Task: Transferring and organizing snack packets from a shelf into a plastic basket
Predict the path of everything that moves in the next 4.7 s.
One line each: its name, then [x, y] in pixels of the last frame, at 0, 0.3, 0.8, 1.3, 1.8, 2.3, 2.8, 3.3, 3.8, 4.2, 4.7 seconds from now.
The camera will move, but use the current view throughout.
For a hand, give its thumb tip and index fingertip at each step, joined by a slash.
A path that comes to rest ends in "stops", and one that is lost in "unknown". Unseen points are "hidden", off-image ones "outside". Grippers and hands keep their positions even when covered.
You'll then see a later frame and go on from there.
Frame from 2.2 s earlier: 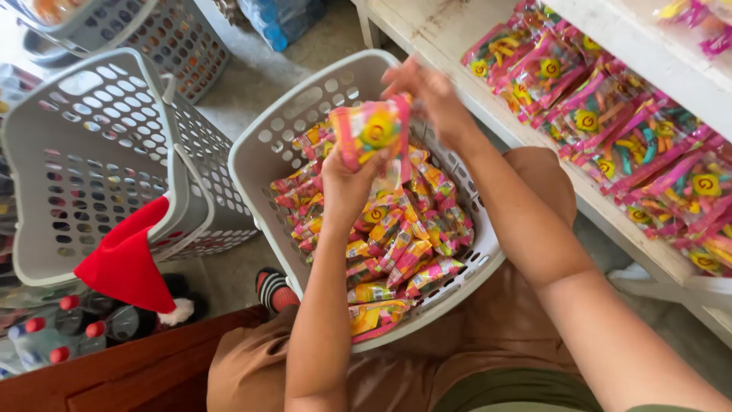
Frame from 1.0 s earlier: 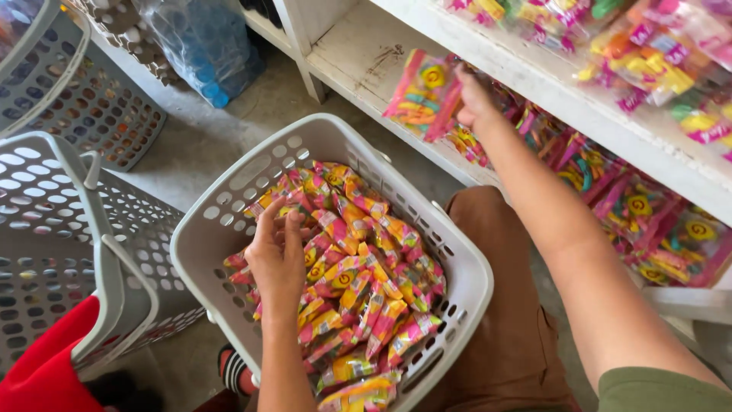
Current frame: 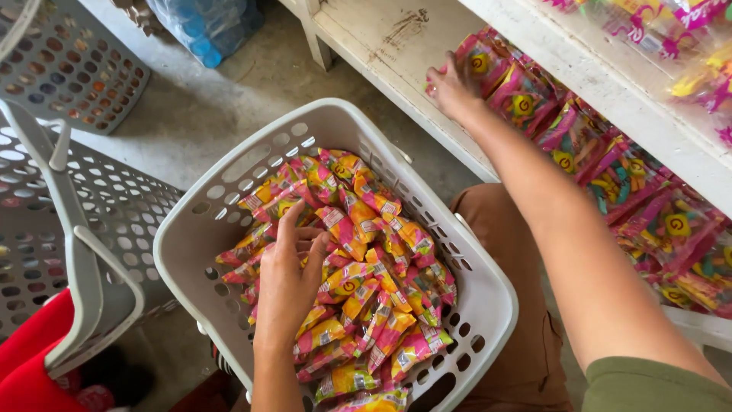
pink gummy worm packet: hidden hidden [254, 242] [268, 305] [339, 322] [355, 321] [326, 310] [352, 306] [363, 324] [328, 299] [310, 243]
left hand: [323, 243]/[304, 202] [299, 238]/[285, 211] [245, 253]/[226, 237] [254, 265]/[247, 234] [258, 256]/[297, 284] [273, 252]/[300, 266] [305, 243]/[288, 269] [329, 246]/[316, 244] [278, 235]/[316, 261] [272, 234]/[312, 258] [261, 233]/[264, 218]
right hand: [430, 91]/[427, 75] [422, 95]/[428, 64] [311, 215]/[291, 198] [310, 243]/[318, 233] [323, 240]/[320, 208] [342, 178]/[336, 204] [306, 277]/[299, 243] [333, 214]/[336, 212] [332, 231]/[333, 224] [319, 276]/[322, 251] [348, 172]/[343, 180]

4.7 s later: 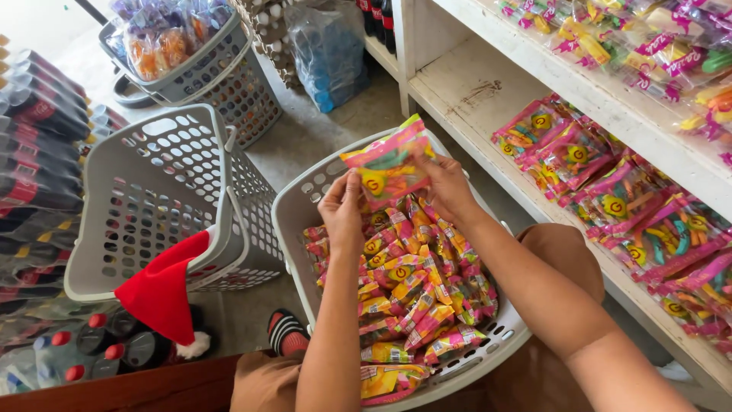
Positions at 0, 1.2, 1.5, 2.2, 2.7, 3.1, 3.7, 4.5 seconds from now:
pink gummy worm packet: [389, 166] [398, 182] [416, 196] [510, 113] [515, 126] [506, 134] [532, 129] [532, 129]
pink gummy worm packet: hidden hidden hidden hidden hidden hidden [364, 207] [392, 210]
left hand: [353, 176]/[355, 170] [403, 178]/[384, 157] [435, 220]/[415, 196] [352, 179]/[338, 168] [368, 183]/[348, 159] [359, 183]/[340, 159] [347, 203]/[341, 202] [376, 188]/[377, 183]
right hand: [416, 148]/[411, 158] [422, 157]/[426, 155] [434, 177]/[433, 157] [514, 106]/[519, 84] [531, 103]/[531, 89] [483, 141]/[492, 122] [383, 231]/[382, 230] [397, 176]/[407, 194]

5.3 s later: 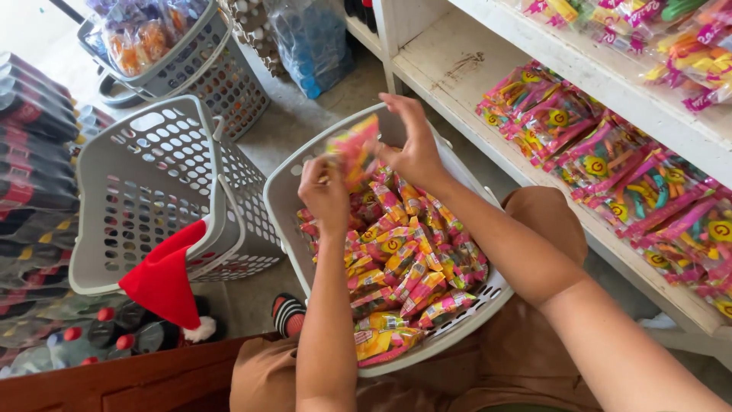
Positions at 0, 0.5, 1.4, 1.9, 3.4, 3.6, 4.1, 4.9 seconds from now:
pink gummy worm packet: [355, 152] [390, 190] [327, 145] [368, 161] [354, 183] [364, 182] [326, 177] [347, 141]
left hand: [333, 161]/[340, 158] [369, 166]/[374, 178] [325, 155]/[321, 158] [343, 159]/[353, 181] [324, 156]/[335, 158] [356, 160]/[357, 165] [272, 165]/[286, 165] [357, 157]/[328, 149]
right hand: [361, 147]/[381, 96] [367, 154]/[368, 155] [384, 120]/[383, 130] [367, 135]/[374, 157] [351, 172]/[350, 158] [354, 180]/[353, 164] [358, 153]/[359, 137] [360, 145]/[366, 142]

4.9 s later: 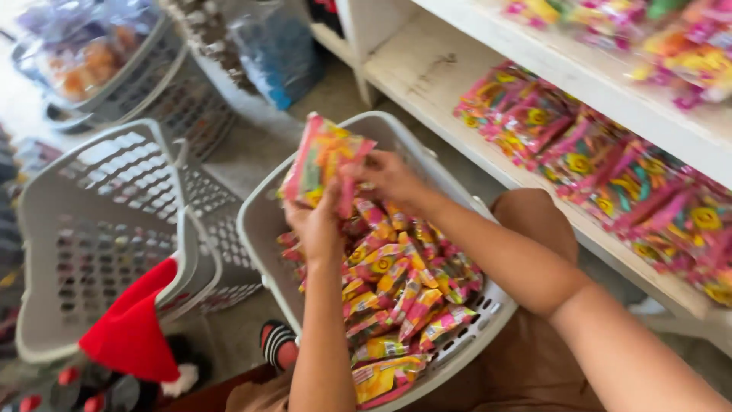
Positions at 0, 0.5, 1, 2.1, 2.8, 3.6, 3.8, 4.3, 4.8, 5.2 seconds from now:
pink gummy worm packet: [326, 164] [400, 89] [420, 75] [482, 64] stops
pink gummy worm packet: hidden hidden hidden hidden hidden [326, 205] [323, 179] [332, 174] [304, 184] [305, 182]
left hand: [338, 181]/[307, 174] [290, 171]/[263, 169] [311, 173]/[294, 159] [285, 177]/[277, 168] [280, 213]/[272, 203] [289, 200]/[269, 181] [315, 196]/[294, 186] [341, 204]/[328, 195] [333, 202]/[326, 199] [337, 197]/[350, 198]
right hand: [340, 168]/[346, 163] [405, 74]/[428, 55] [422, 83]/[432, 49] [412, 82]/[411, 56] [313, 243]/[318, 240] [341, 190]/[344, 188] [332, 178]/[345, 190] [332, 175]/[342, 172] [328, 192]/[335, 171] [342, 162]/[347, 161]

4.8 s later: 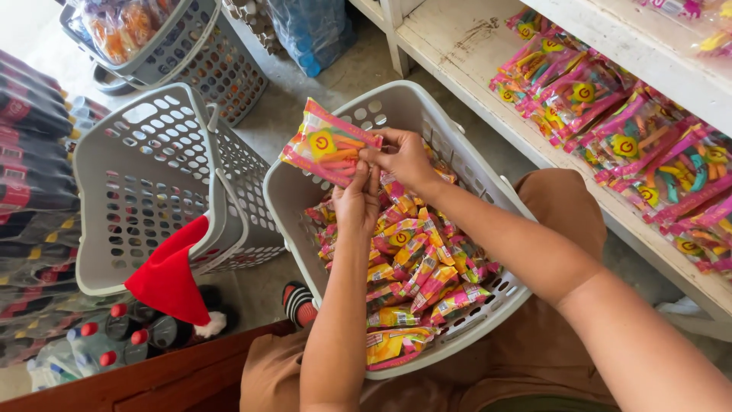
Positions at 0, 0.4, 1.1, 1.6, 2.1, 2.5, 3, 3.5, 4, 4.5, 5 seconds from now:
pink gummy worm packet: [331, 145] [331, 143] [362, 137] [361, 177] [351, 206] [358, 218] [384, 182] [360, 143] [428, 47] [463, 13] [495, 10]
left hand: [359, 166]/[352, 162] [363, 159]/[376, 161] [404, 162]/[420, 181] [389, 171]/[375, 157] [366, 181]/[364, 170] [358, 186]/[354, 176] [388, 206]/[373, 170] [351, 164]/[340, 159] [339, 152]/[336, 142] [349, 154]/[346, 147] [349, 160]/[348, 156]
right hand: [354, 154]/[362, 133] [369, 123]/[375, 123] [406, 99]/[402, 112] [377, 142]/[385, 149] [371, 181]/[369, 174] [373, 167]/[384, 169] [401, 120]/[430, 138] [382, 134]/[390, 127] [451, 55]/[448, 57] [464, 34]/[468, 31] [515, 11]/[512, 12]

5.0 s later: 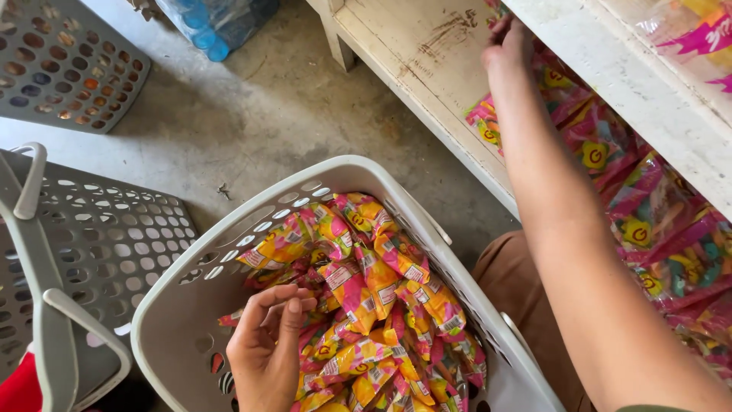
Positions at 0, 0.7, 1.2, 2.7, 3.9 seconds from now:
pink gummy worm packet: [496, 14] [495, 36] [512, 48] stops
left hand: [297, 307]/[296, 294] [304, 310]/[304, 297] [312, 306]/[312, 294] [316, 292]/[318, 281] [259, 383]/[250, 364]
right hand: [519, 15]/[516, 17] [506, 46]/[500, 37] [406, 59]/[409, 47] [482, 43]/[494, 18] outside

